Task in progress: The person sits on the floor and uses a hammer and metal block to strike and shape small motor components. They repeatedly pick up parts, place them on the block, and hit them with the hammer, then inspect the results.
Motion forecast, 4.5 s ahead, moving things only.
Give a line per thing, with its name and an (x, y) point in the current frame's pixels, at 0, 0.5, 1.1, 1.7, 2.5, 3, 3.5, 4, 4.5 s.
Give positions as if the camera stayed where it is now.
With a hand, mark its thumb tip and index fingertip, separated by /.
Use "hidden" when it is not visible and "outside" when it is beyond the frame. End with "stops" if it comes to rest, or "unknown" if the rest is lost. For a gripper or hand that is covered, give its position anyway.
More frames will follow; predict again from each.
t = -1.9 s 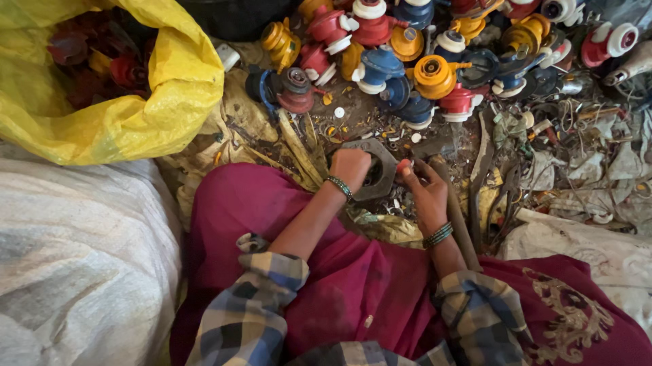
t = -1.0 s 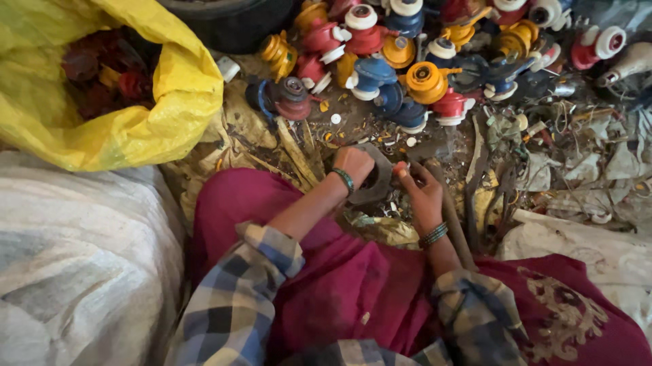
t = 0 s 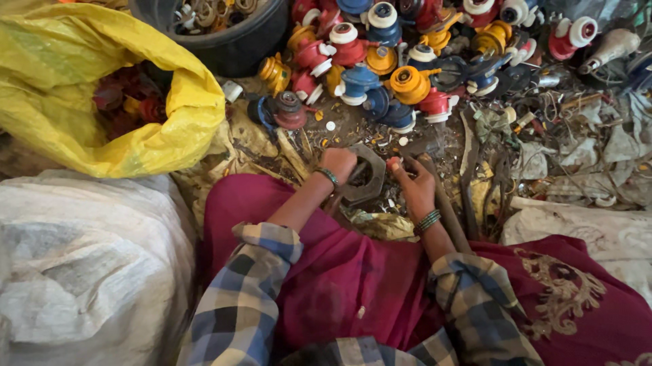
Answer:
white plastic cap: hidden hidden (350, 155) (328, 118) hidden hidden hidden hidden hidden
left hand: (350, 164)/(347, 166) (341, 166)/(341, 166) (343, 155)/(344, 154) (326, 127)/(328, 129) (353, 166)/(351, 168) stops

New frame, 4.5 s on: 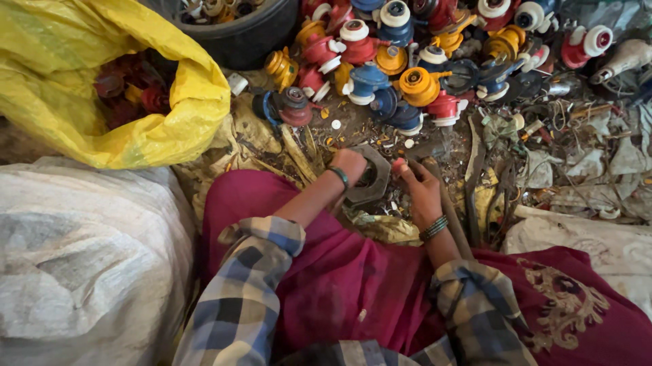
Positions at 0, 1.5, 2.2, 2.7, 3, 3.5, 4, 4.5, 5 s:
small red cylindrical part: (399, 165) (401, 166) (401, 166) (402, 169) (397, 168) (396, 172) (384, 179) (376, 183) (375, 182)
small dark red fragment: hidden hidden (289, 2) (304, 105) hidden hidden hidden hidden hidden
left hand: (358, 167)/(354, 169) (357, 187)/(351, 179) outside (296, 100)/(308, 92) (149, 49)/(93, 40) (390, 189)/(399, 153) (384, 190)/(386, 165) (380, 197)/(380, 169) (381, 194)/(381, 170)
right hand: (404, 167)/(401, 160) (403, 168)/(404, 161) (405, 171)/(401, 164) (405, 169)/(404, 164) (406, 169)/(396, 163) (414, 165)/(396, 169) (400, 170)/(390, 180) (392, 176)/(385, 185) (393, 179)/(385, 172)

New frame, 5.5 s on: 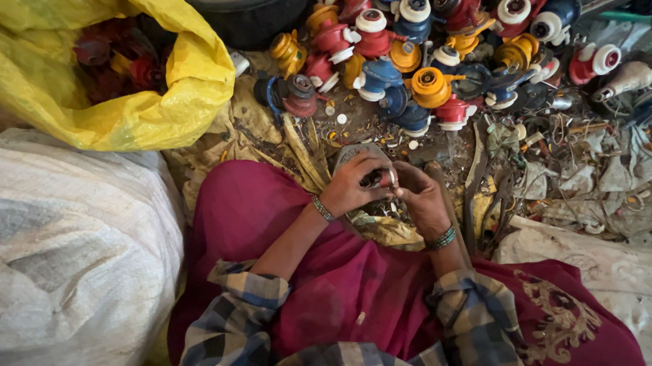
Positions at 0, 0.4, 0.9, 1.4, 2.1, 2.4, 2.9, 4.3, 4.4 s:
small red cylindrical part: (384, 178) (387, 178) (392, 172) (382, 174) (369, 161) (340, 152) (343, 154) stops
flat metal bar: (474, 177) (474, 177) (474, 177) (474, 177) (474, 177) (474, 177) (474, 177) (367, 137) (368, 171)
left hand: (390, 196)/(387, 164) (386, 194)/(389, 167) (385, 182)/(387, 167) (376, 173)/(374, 166) (365, 161)/(373, 159) (347, 150)/(347, 149) (343, 150)/(346, 146) (344, 154)/(343, 154) (345, 156)/(343, 154)
right hand: (395, 190)/(396, 163) (400, 184)/(393, 165) (395, 180)/(400, 168) (382, 185)/(391, 164) (399, 181)/(401, 165) (485, 185)/(496, 181) (470, 195)/(485, 197) (376, 196)/(388, 183) (370, 196)/(381, 187)

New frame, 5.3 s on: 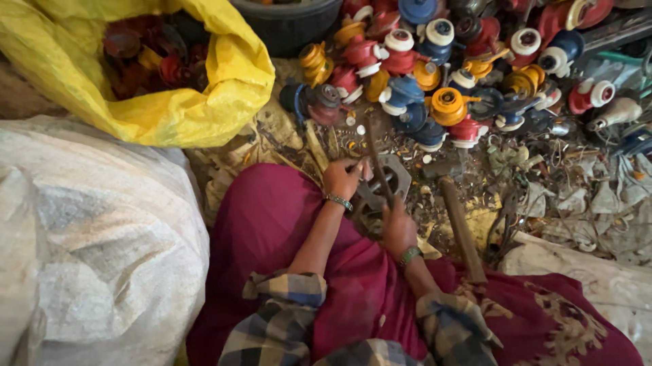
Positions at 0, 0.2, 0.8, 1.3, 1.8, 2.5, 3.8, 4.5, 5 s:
flat metal bar: (378, 168) (399, 149) (375, 160) (381, 165) (393, 161) (385, 159) (375, 162) (386, 156) (381, 165)
right hand: (387, 205)/(397, 195) (399, 206)/(412, 194) (389, 202)/(401, 193) (389, 201)/(399, 192) (395, 198)/(406, 194) (389, 204)/(399, 197) (386, 203)/(394, 196) (389, 205)/(398, 198) (390, 202)/(398, 201)

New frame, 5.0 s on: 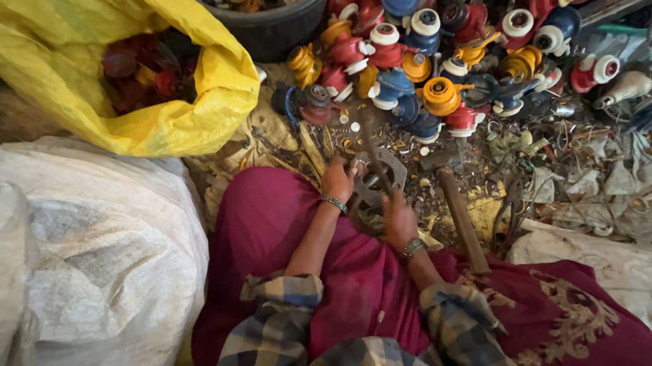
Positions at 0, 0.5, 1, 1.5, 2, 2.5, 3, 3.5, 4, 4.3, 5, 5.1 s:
small red cylindrical part: (358, 166) (357, 167) (354, 167) (357, 163) (377, 160) (395, 180) (398, 180) (400, 177) (377, 161) (371, 166) (124, 69) hidden
flat metal bar: (375, 160) (380, 155) (397, 147) (406, 158) (401, 162) (390, 146) stops
thin metal ring: hidden hidden hidden hidden hidden hidden hidden hidden (413, 183) (402, 186) (390, 198) (385, 199)
left hand: (356, 167)/(345, 163) (356, 165)/(342, 166) (353, 164)/(349, 157) (363, 163)/(358, 159) (375, 165)/(376, 153) (388, 187)/(394, 172) (393, 185)/(399, 172) (397, 185)/(399, 172) (365, 156)/(376, 158) (368, 159)/(374, 153) (150, 72)/(120, 65) (178, 75)/(146, 67)
right hand: (386, 196)/(395, 194) (389, 195)/(396, 188) (400, 193)/(415, 184) (415, 195)/(424, 183) (409, 191)/(421, 176) (395, 189)/(400, 171) (395, 188)/(404, 180) (405, 181)/(406, 179) (426, 179)/(414, 174) (415, 183)/(401, 178) (398, 194)/(389, 191) (390, 199)/(385, 192)

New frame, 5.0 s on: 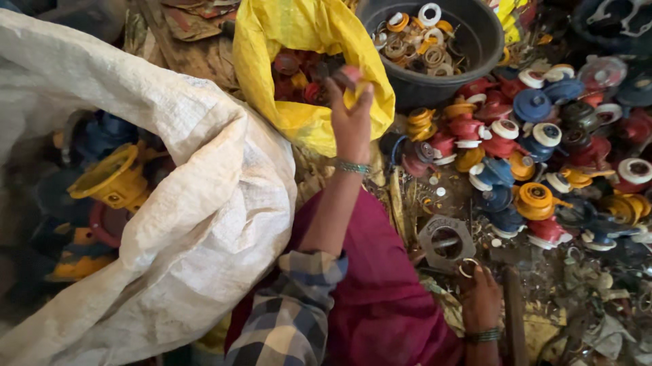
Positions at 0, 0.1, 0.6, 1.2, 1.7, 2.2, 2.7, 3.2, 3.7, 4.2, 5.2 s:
thin metal ring: (469, 267) (465, 266) (451, 266) hidden hidden hidden hidden hidden hidden hidden hidden
left hand: (370, 87)/(340, 74) (381, 96)/(351, 81) (453, 263)/(452, 256) outside (445, 289)/(443, 285) (452, 335)/(443, 330) (453, 362)/(449, 353) outside/(432, 363) (441, 326)/(433, 318) (434, 300)/(426, 299) (455, 279)/(458, 273)
right hand: (478, 267)/(469, 261) (471, 267)/(466, 260) (462, 267)/(458, 260) (482, 274)/(480, 269) (445, 294)/(447, 287) (436, 304)/(434, 297) (432, 318)/(431, 311) (419, 309)/(421, 303) (450, 282)/(450, 277) (467, 268)/(462, 264) (512, 228)/(519, 221)

